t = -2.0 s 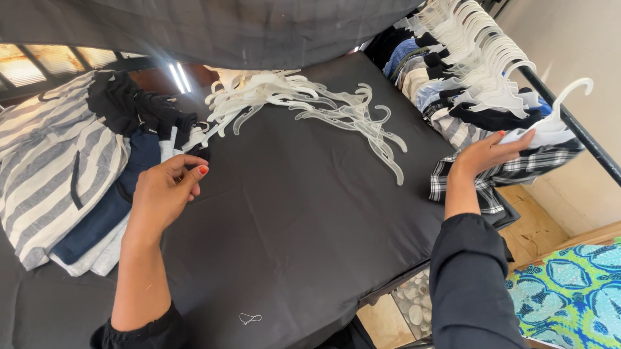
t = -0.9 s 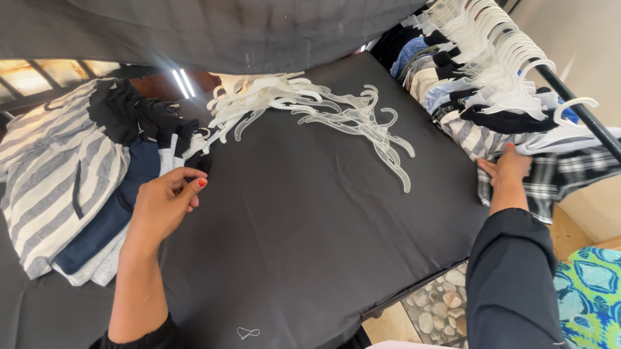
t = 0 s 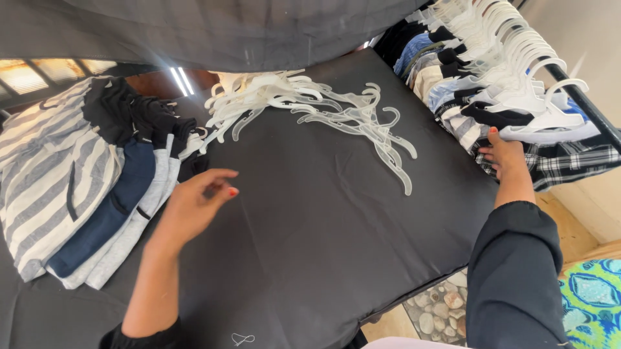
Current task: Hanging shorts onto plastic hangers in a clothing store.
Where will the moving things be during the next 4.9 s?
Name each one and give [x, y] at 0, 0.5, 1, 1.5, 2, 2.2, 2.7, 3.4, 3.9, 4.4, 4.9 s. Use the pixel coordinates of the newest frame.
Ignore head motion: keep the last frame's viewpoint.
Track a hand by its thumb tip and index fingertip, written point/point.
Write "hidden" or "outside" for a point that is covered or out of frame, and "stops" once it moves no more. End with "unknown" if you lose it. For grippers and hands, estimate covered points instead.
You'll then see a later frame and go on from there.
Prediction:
black and white plaid shorts on a white hanger: [553, 157] [564, 166] [561, 134] [555, 142] [546, 147] [550, 145] [544, 158] [539, 158] [353, 200] stops
left hand: [235, 191]/[239, 177] [401, 218]/[408, 183] [417, 221]/[414, 195] [416, 220]/[414, 196] [413, 221]/[410, 198] [414, 220]/[411, 197] [413, 219]/[410, 197] [402, 217]/[402, 198] [314, 216]/[313, 198] [186, 188]/[190, 179] [96, 199]/[96, 194]
right hand: [491, 126]/[491, 141] [532, 131]/[570, 123] [526, 111]/[561, 92] [512, 120]/[562, 97] [481, 124]/[513, 144] [496, 131]/[510, 140] [485, 123]/[487, 135] [466, 146]/[476, 145] [330, 150]/[331, 146] [284, 188]/[286, 181] [283, 191]/[283, 183]

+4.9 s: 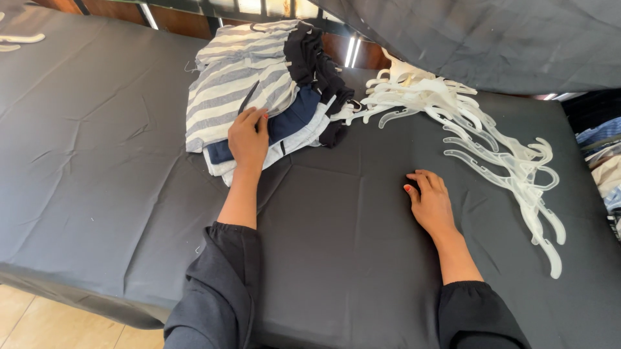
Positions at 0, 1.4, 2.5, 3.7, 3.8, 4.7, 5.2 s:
grey and white striped drawstring shorts: [241, 95] [380, 196] [388, 193] [383, 198] [381, 199] [386, 198] [384, 202]
left hand: [264, 116]/[265, 112] [331, 183]/[335, 182] [349, 181]/[353, 167] [320, 191]/[342, 164] [315, 186]/[336, 163] [355, 234]/[357, 242] [377, 207]/[380, 178]
right hand: [405, 186]/[409, 179] [459, 187]/[482, 156] [414, 192]/[416, 171] [412, 193]/[420, 175] [420, 191]/[429, 175] [424, 188]/[438, 175] [404, 193]/[418, 171]

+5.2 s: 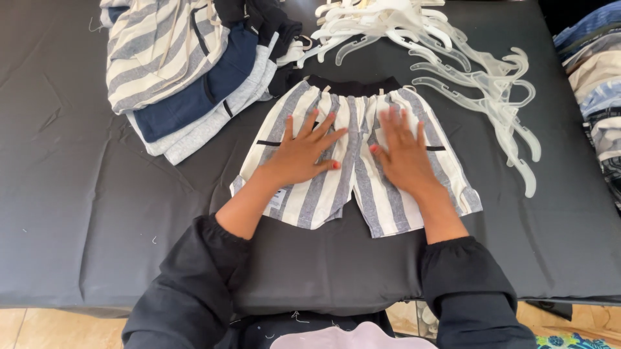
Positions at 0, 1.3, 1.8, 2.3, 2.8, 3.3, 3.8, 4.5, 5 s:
grey and white striped drawstring shorts: [353, 153] [348, 170] [349, 170] [340, 169] [339, 173] [333, 173] stops
left hand: [343, 161]/[344, 128] [345, 218]/[356, 188] [379, 143]/[383, 114] [372, 146]/[377, 118] [367, 147]/[375, 118] stops
right hand: [372, 141]/[385, 112] [442, 138]/[444, 137] [409, 96]/[411, 94] [435, 84]/[431, 71] [459, 121]/[452, 114] [482, 70]/[474, 60] [479, 54]/[484, 41] outside [560, 57]/[551, 70]

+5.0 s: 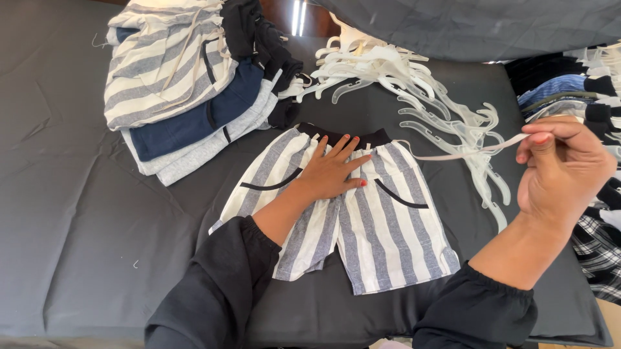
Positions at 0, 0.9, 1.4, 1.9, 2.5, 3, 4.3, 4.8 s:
left hand: [365, 180]/[370, 155] [402, 144]/[410, 149] [384, 133]/[390, 118] [358, 148]/[369, 123] [356, 163]/[362, 142] [356, 164]/[362, 143] [364, 145]/[364, 146] [290, 147]/[286, 149]
right hand: [537, 122]/[529, 131] [430, 131]/[425, 101] [380, 127]/[389, 114] [429, 151]/[429, 151] [389, 151]/[385, 149] [385, 149]/[381, 147] [376, 141]/[375, 137] [461, 131]/[445, 126]

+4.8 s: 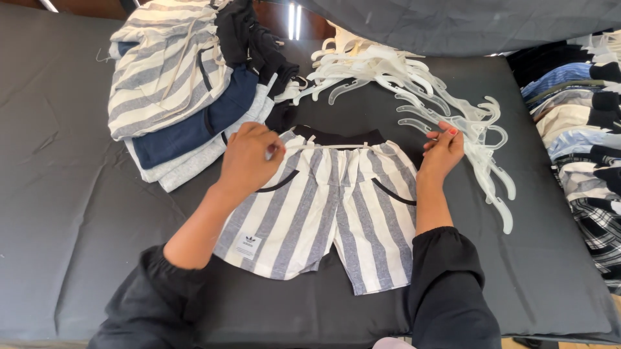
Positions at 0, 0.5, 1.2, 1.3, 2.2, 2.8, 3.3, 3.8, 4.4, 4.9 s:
grey and white striped drawstring shorts: [337, 202] [336, 203] [332, 205] [334, 206] [333, 211] [329, 208] [325, 205] [324, 204] [316, 212] [326, 208]
left hand: [282, 153]/[278, 155] [234, 185]/[233, 187] [276, 155]/[270, 144] [280, 154]/[278, 147] [314, 159]/[316, 154] [285, 146]/[285, 143] [265, 142]/[264, 139] [265, 143]/[262, 139] [350, 156]/[359, 145] [314, 139]/[315, 144]
right hand: [454, 129]/[438, 125] [427, 127]/[413, 128] [389, 129]/[387, 129] [364, 134]/[364, 131] [334, 156]/[341, 147] [344, 164]/[345, 157] [400, 148]/[399, 143] [438, 127]/[432, 123] [364, 152]/[352, 142] [345, 145]/[338, 142]

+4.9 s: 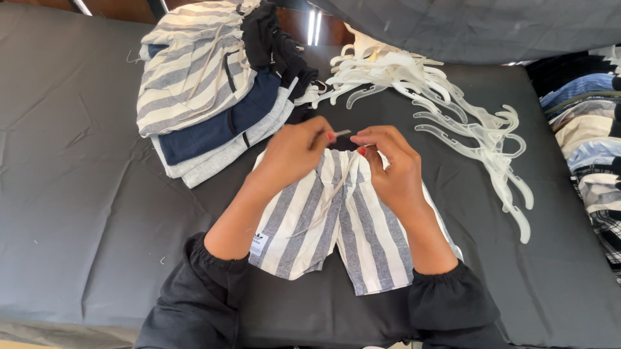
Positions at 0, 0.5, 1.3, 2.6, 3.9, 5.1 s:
left hand: [330, 139]/[330, 143] [301, 130]/[301, 134] [297, 138]/[301, 139] [304, 142]/[303, 148] [306, 141]/[309, 142] [283, 118]/[291, 105]
right hand: [360, 145]/[354, 142] [321, 150]/[323, 144] [315, 141]/[317, 143] [315, 141]/[316, 142] [317, 141]/[317, 141] [437, 145]/[431, 152]

